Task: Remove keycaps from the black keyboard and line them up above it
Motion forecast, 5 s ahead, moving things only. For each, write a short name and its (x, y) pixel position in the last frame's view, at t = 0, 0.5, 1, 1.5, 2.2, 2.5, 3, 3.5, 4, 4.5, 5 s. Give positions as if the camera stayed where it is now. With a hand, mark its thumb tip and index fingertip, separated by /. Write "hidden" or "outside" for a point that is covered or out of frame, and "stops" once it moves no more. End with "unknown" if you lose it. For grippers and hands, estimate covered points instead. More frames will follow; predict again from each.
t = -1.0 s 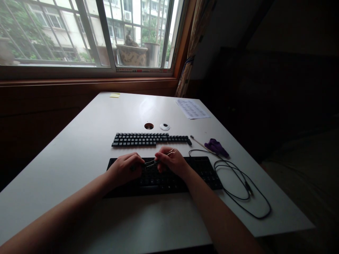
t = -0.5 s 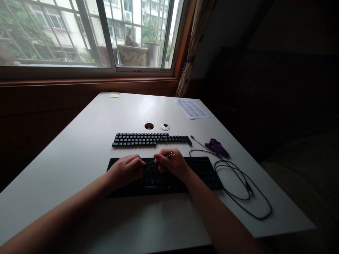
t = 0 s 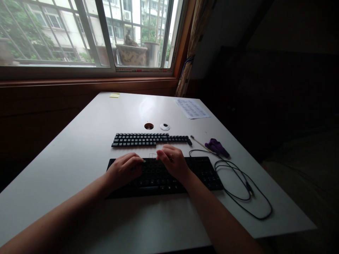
wire keycap puller: (157, 157) (161, 154) (164, 152) (166, 151) (165, 150) (166, 153) (167, 154) (166, 153) stops
small black keycap: (144, 161) (145, 163) (146, 164) (161, 150) (160, 150) (160, 150) (160, 149) (160, 149) (159, 148) (158, 147) (158, 145)
right hand: (159, 152)/(160, 162) (149, 167)/(149, 161) (148, 170)/(146, 163) (162, 153)/(163, 149) (163, 152)/(162, 147) (164, 152)/(161, 151) (163, 154)/(161, 153) (163, 152)/(160, 149) (163, 152)/(160, 148) (163, 152)/(160, 147) (163, 151)/(159, 144)

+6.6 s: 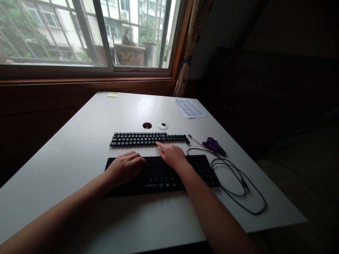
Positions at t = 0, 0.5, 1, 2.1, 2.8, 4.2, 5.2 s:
wire keycap puller: (163, 150) (162, 149) (162, 150) (182, 152) (187, 169) (187, 165) (157, 162)
wide black keycap: hidden hidden hidden hidden (177, 173) (177, 166) (148, 163)
right hand: (161, 150)/(157, 142) (160, 150)/(157, 141) (160, 150)/(157, 142) (178, 136)/(174, 149) (191, 155)/(188, 165) (190, 153)/(187, 165) (155, 153)/(156, 165)

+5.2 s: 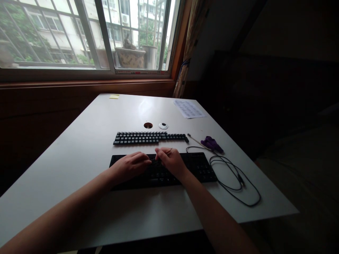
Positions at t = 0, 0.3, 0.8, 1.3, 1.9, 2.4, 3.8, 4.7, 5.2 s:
wire keycap puller: (159, 158) (158, 159) (160, 156) (164, 158) hidden hidden (166, 150) stops
wide black keycap: (150, 160) (149, 161) (147, 157) (152, 157) (160, 149) (164, 146) (162, 142) stops
left hand: (146, 166)/(152, 164) (146, 166)/(150, 164) (144, 161)/(147, 158) (145, 163)/(149, 160) (146, 164)/(150, 160) (147, 166)/(150, 166) stops
right hand: (157, 150)/(158, 161) (155, 151)/(155, 162) (165, 149)/(163, 159) (161, 160)/(158, 153) (164, 152)/(163, 148) (167, 147)/(166, 145) (166, 150)/(162, 144) stops

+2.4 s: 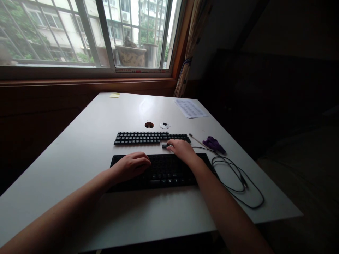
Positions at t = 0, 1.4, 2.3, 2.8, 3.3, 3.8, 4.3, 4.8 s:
right hand: (168, 148)/(167, 145) (167, 150)/(163, 144) stops

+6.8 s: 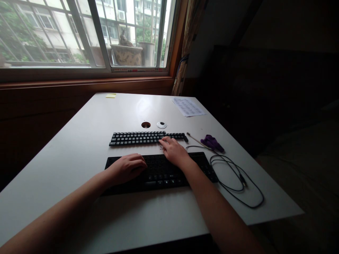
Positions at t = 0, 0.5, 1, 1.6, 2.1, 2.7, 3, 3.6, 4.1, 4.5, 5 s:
wire keycap puller: (163, 148) (163, 148) (165, 147) (166, 146) (179, 139) (189, 136) (196, 135) (205, 152) (207, 160) (205, 165) (205, 165)
right hand: (165, 149)/(159, 141) (165, 149)/(159, 140) (166, 148)/(160, 138) (166, 146)/(161, 138) (179, 138)/(175, 128) (186, 132)/(183, 125) (193, 129)/(189, 135) (200, 146)/(200, 157) (204, 155)/(204, 164) (208, 152)/(205, 161) (209, 152)/(206, 161)

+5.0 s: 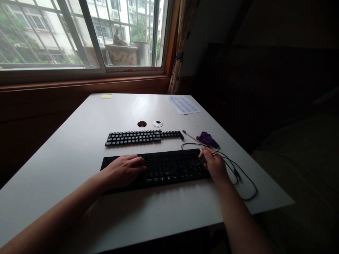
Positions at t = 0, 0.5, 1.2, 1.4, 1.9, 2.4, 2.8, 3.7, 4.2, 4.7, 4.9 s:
wire keycap puller: (200, 161) (202, 161) (169, 154) (156, 157) (154, 161) (153, 163) stops
small black keycap: (193, 164) (193, 163) (160, 158) (147, 161) (146, 164) (145, 166) (143, 168) stops
left hand: (139, 171)/(148, 170) (139, 170)/(147, 169) (140, 167)/(148, 160) (140, 167)/(147, 158) (140, 169)/(148, 166) (140, 171)/(146, 168) (140, 169)/(145, 168) (139, 171)/(146, 166) stops
right hand: (204, 148)/(201, 157) (208, 148)/(204, 157) (174, 141)/(172, 150) (160, 145)/(158, 154) (156, 150)/(154, 158) (154, 153)/(153, 160) stops

